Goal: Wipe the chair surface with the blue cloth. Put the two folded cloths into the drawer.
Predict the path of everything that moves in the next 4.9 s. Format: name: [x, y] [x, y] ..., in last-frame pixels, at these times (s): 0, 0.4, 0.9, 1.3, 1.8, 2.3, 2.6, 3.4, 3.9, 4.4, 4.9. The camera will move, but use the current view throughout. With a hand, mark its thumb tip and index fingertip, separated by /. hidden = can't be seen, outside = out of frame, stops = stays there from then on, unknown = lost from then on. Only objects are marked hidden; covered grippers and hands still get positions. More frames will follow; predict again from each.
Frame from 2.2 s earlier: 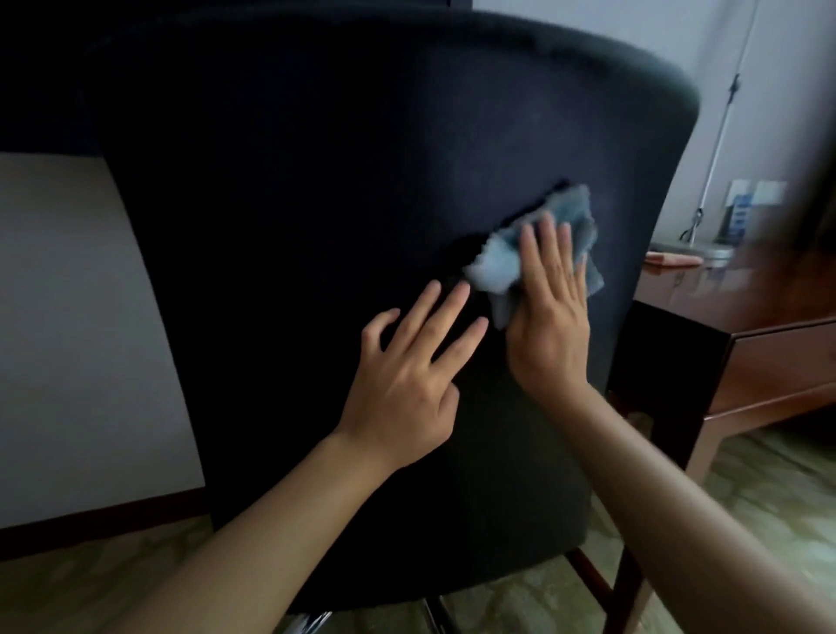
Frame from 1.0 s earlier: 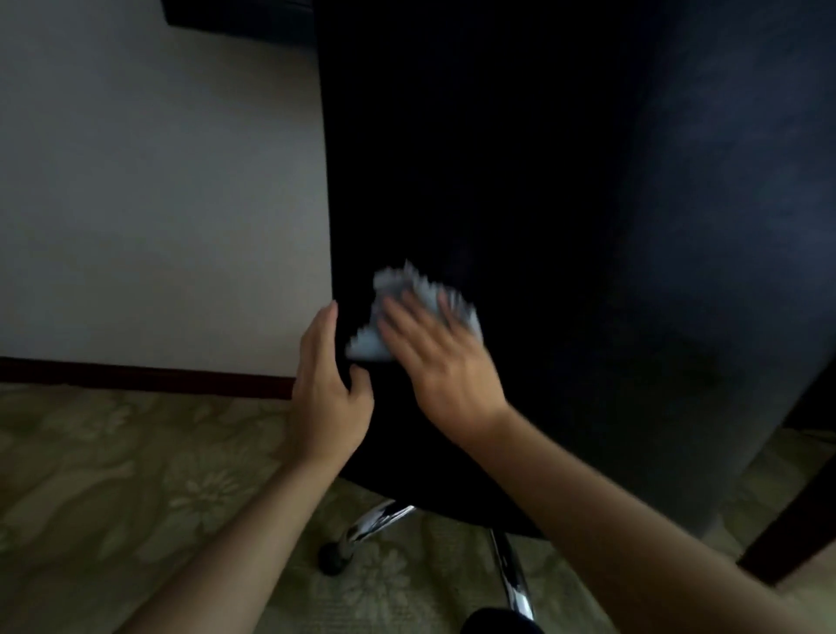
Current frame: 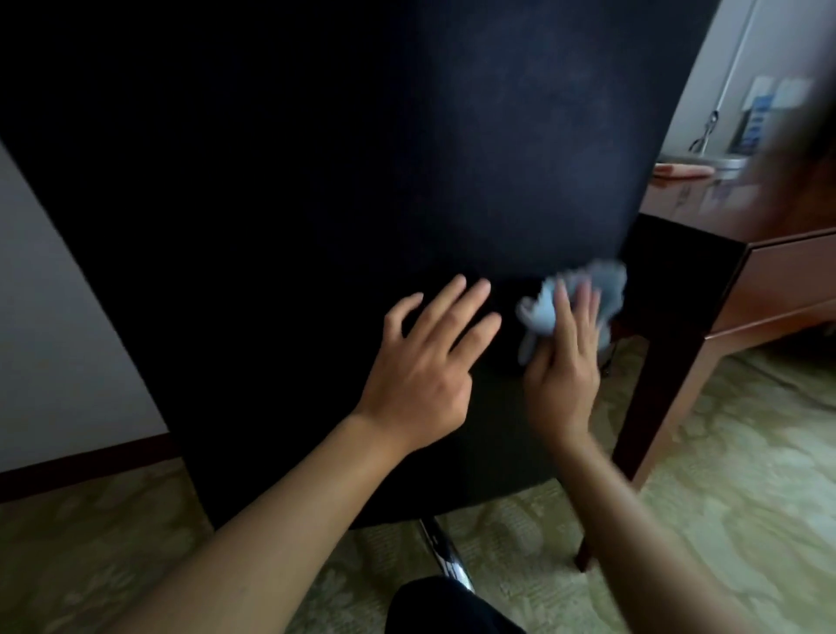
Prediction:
blue cloth: [572, 306] [546, 428] [657, 204] hidden hidden hidden hidden outside outside outside outside
left hand: [451, 364]/[485, 314] [477, 444]/[505, 413] [613, 358]/[599, 314] unknown
right hand: [551, 332]/[564, 290] [531, 438]/[557, 415] [592, 356]/[559, 358] outside unknown

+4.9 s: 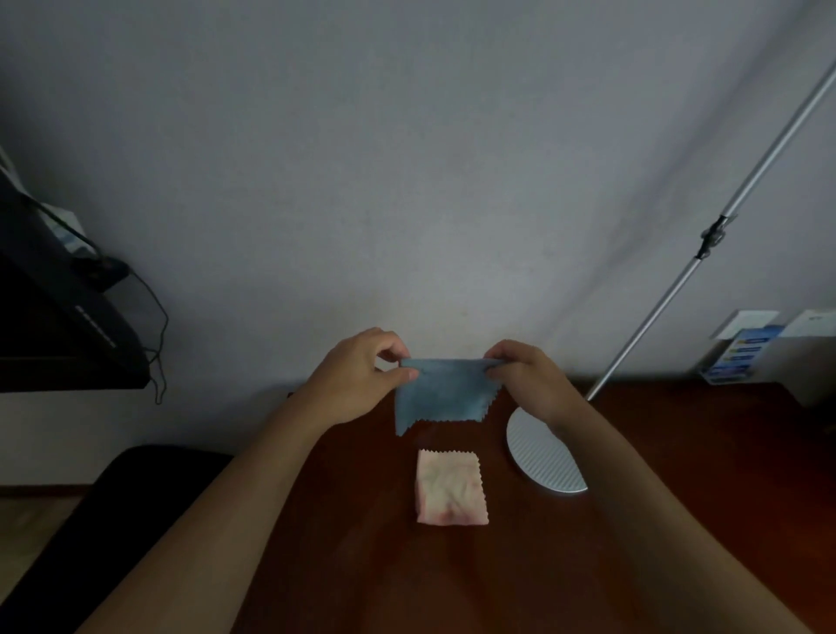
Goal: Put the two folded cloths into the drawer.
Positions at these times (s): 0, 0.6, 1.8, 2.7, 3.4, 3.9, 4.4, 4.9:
blue cloth: [445, 391] [349, 505] [357, 420] [345, 421] [345, 421] [345, 421] [341, 447] [272, 464]
pink cloth: [451, 488] [451, 488] [452, 477] [365, 437] [394, 399] [362, 419] [366, 439] [328, 495]
left hand: [415, 368]/[407, 369] [353, 467]/[353, 476] [391, 456]/[386, 425] [332, 438]/[342, 430] [336, 412]/[339, 417] [347, 436]/[350, 432] [346, 440]/[330, 439] [313, 510]/[316, 497]
right hand: [494, 371]/[480, 372] [403, 510]/[402, 487] [417, 491]/[443, 470] [378, 430]/[382, 432] [388, 391]/[390, 390] [394, 430]/[397, 425] [384, 443]/[395, 435] [343, 506]/[348, 492]

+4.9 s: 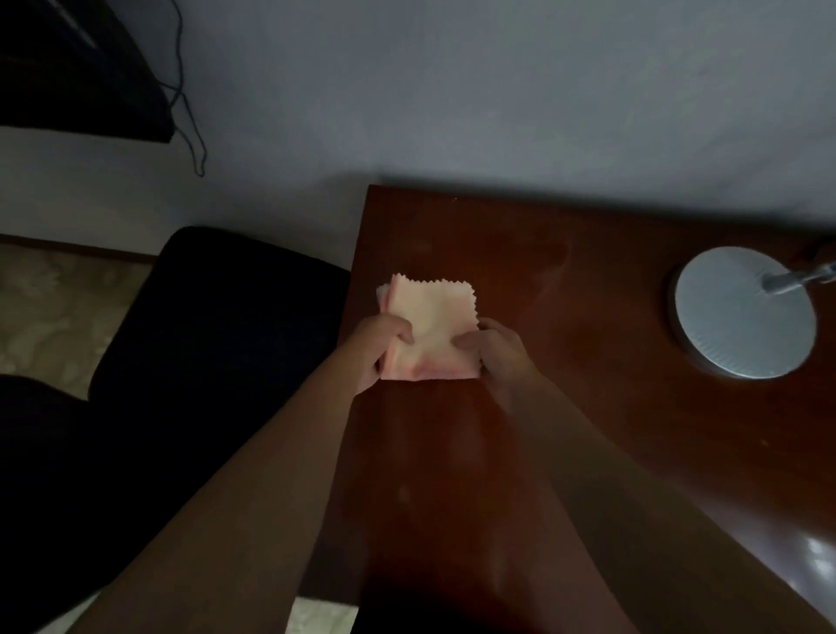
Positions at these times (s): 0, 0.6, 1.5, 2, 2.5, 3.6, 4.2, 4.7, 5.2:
blue cloth: [383, 295] [291, 628] outside outside outside outside outside outside outside
pink cloth: [431, 329] [365, 571] outside outside outside outside outside outside outside
wooden desk drawer: hidden hidden outside [513, 618] [521, 633] outside outside outside outside
left hand: [415, 347]/[414, 328] [359, 596]/[359, 536] outside outside outside outside outside outside outside
right hand: [452, 347]/[454, 329] [400, 548]/[404, 530] outside [499, 627]/[502, 608] outside outside outside outside outside

